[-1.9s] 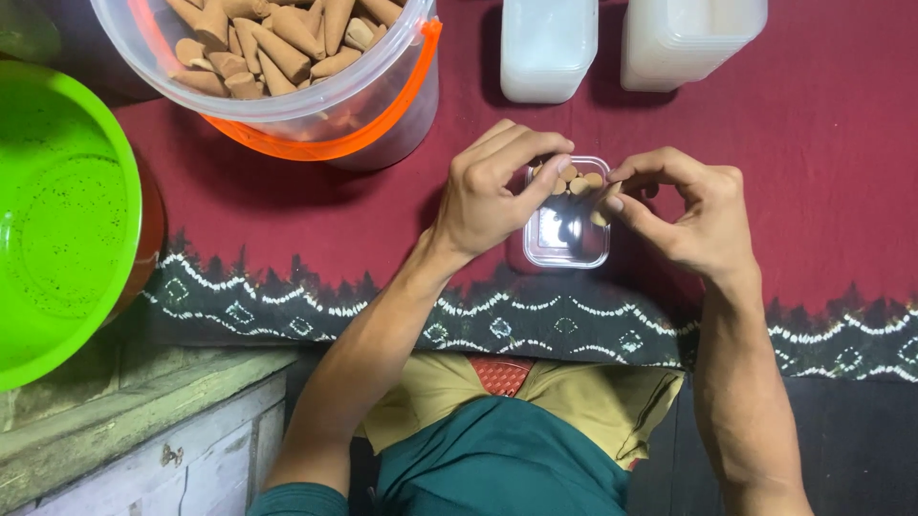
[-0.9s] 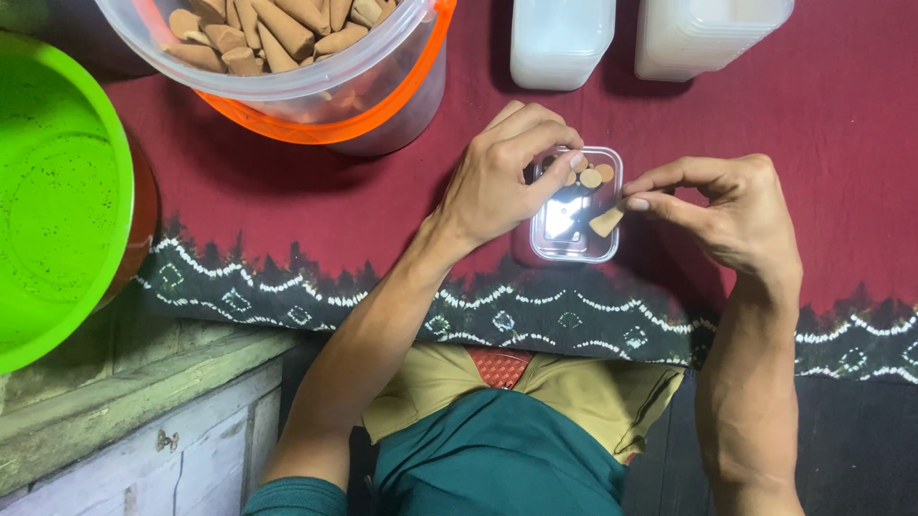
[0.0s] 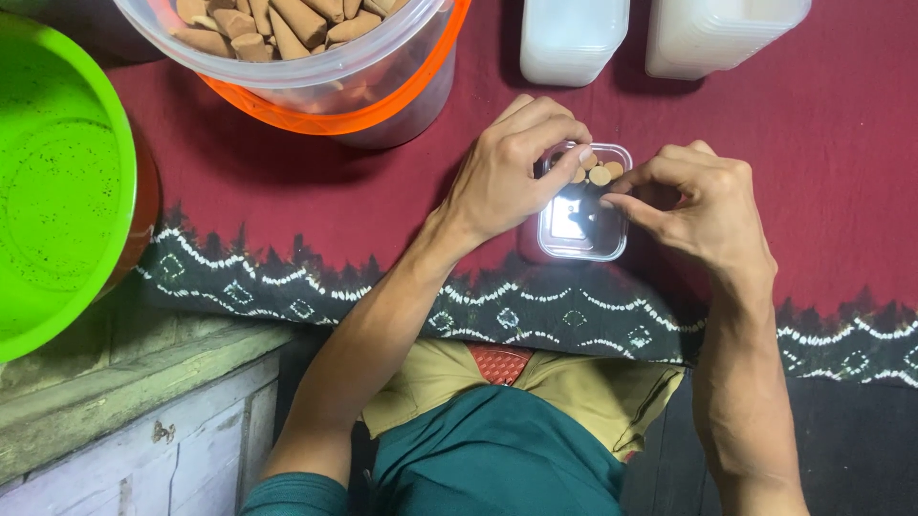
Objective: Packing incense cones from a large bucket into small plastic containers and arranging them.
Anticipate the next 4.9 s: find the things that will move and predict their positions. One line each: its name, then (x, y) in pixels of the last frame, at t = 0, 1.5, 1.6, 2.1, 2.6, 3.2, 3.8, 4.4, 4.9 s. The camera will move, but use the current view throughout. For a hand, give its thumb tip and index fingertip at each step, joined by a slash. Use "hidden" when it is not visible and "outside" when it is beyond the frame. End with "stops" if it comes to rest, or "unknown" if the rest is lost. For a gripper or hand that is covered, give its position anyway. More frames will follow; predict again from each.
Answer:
tan incense cone: (618, 188) (618, 180) (617, 180) (620, 176) (620, 175) (621, 173) (621, 174) (608, 170) hidden
right hand: (603, 205)/(628, 195) (612, 198)/(623, 191) (610, 198)/(621, 189) (612, 193)/(625, 186) (611, 192)/(624, 185) (616, 188)/(628, 182) (616, 189)/(629, 183) (625, 169)/(631, 161) (633, 148)/(634, 138)

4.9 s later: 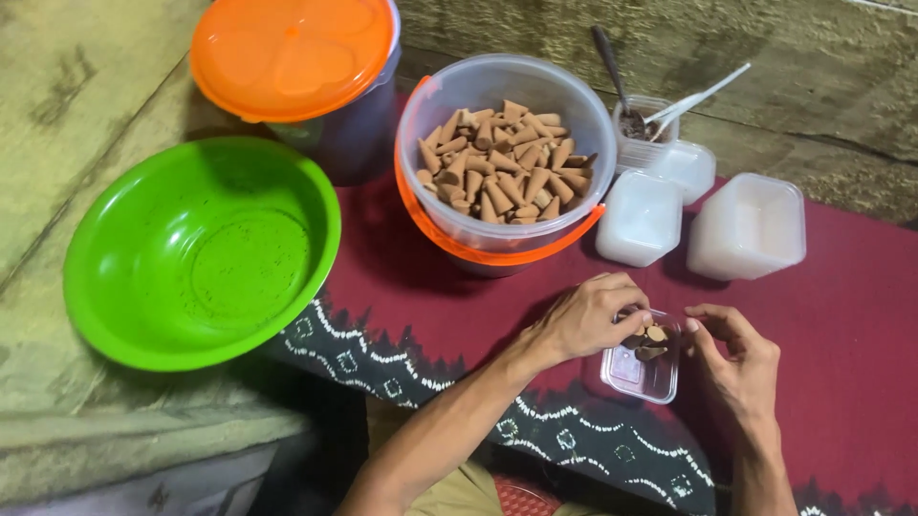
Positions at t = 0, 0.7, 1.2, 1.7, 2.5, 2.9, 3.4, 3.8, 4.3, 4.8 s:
tan incense cone: hidden hidden hidden hidden hidden (542, 120) (649, 187) (684, 323) (681, 336) (676, 337)
left hand: (646, 313)/(644, 311) (658, 315)/(659, 308) (538, 138)/(541, 125) (495, 163)/(492, 156) (529, 163)/(524, 151) (538, 139)/(535, 126) (651, 206)/(663, 176) (679, 329)/(685, 314) (675, 341)/(679, 327) (672, 333)/(675, 326)
right hand: (689, 322)/(689, 315) (705, 323)/(704, 317) (651, 215)/(650, 210) (518, 144)/(517, 129) (560, 138)/(559, 136) (563, 111)/(564, 110) (667, 188)/(677, 169) (698, 337)/(700, 320) (693, 350)/(696, 340) (684, 352)/(692, 350)

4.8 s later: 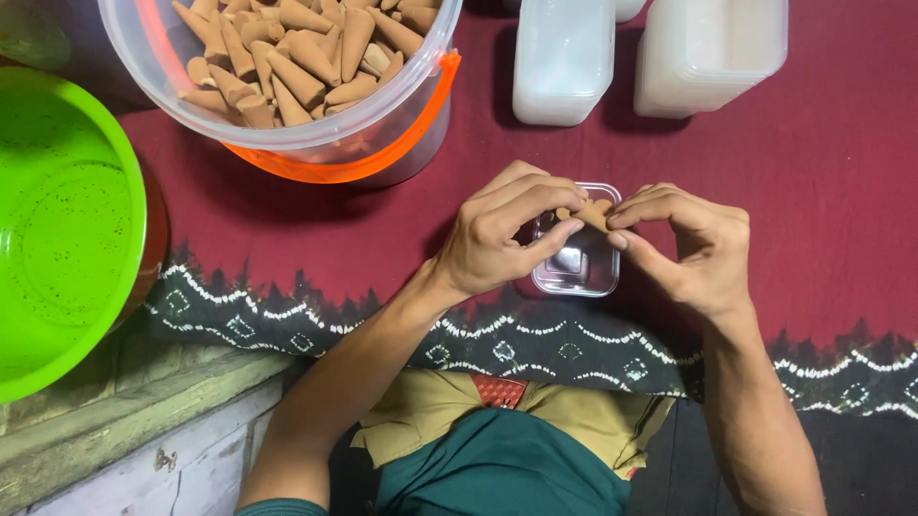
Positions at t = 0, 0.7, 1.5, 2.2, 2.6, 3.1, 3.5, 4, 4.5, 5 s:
tan incense cone: (592, 216) (601, 217) (611, 225) (600, 237) (592, 239) (589, 241) (585, 243) stops
left hand: (583, 215)/(582, 206) (592, 221)/(601, 217) (589, 238)/(596, 226) (562, 194)/(560, 201) (571, 215)/(573, 213) (568, 225)/(573, 218) (568, 219)/(575, 213) (570, 218)/(574, 212) (571, 232)/(572, 231) (575, 255)/(579, 253)
right hand: (607, 232)/(616, 226) (605, 235)/(613, 213) (611, 236)/(615, 210) (592, 250)/(602, 225) (587, 252)/(597, 225) (586, 254)/(592, 226) stops

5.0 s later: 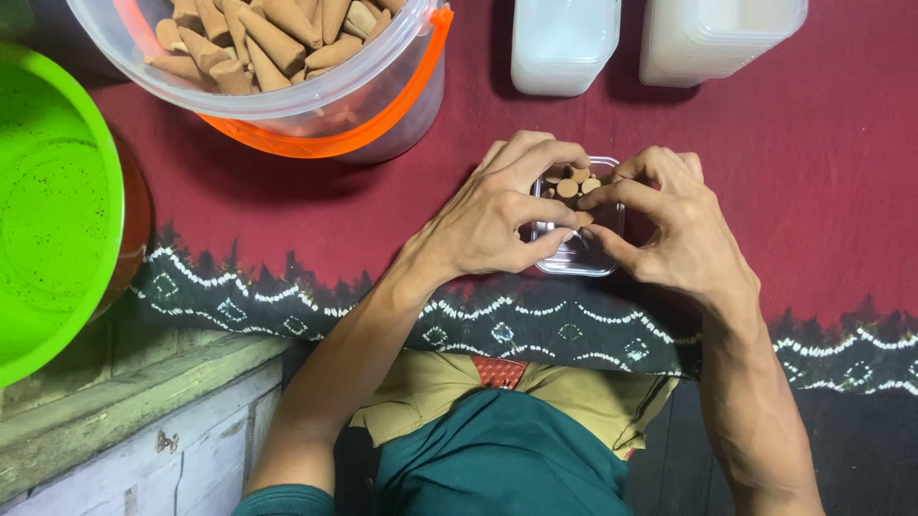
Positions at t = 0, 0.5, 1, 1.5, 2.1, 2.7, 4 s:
right hand: (587, 233)/(593, 204) (593, 230)/(596, 201) (590, 226)/(603, 200) (585, 230)/(619, 198) stops

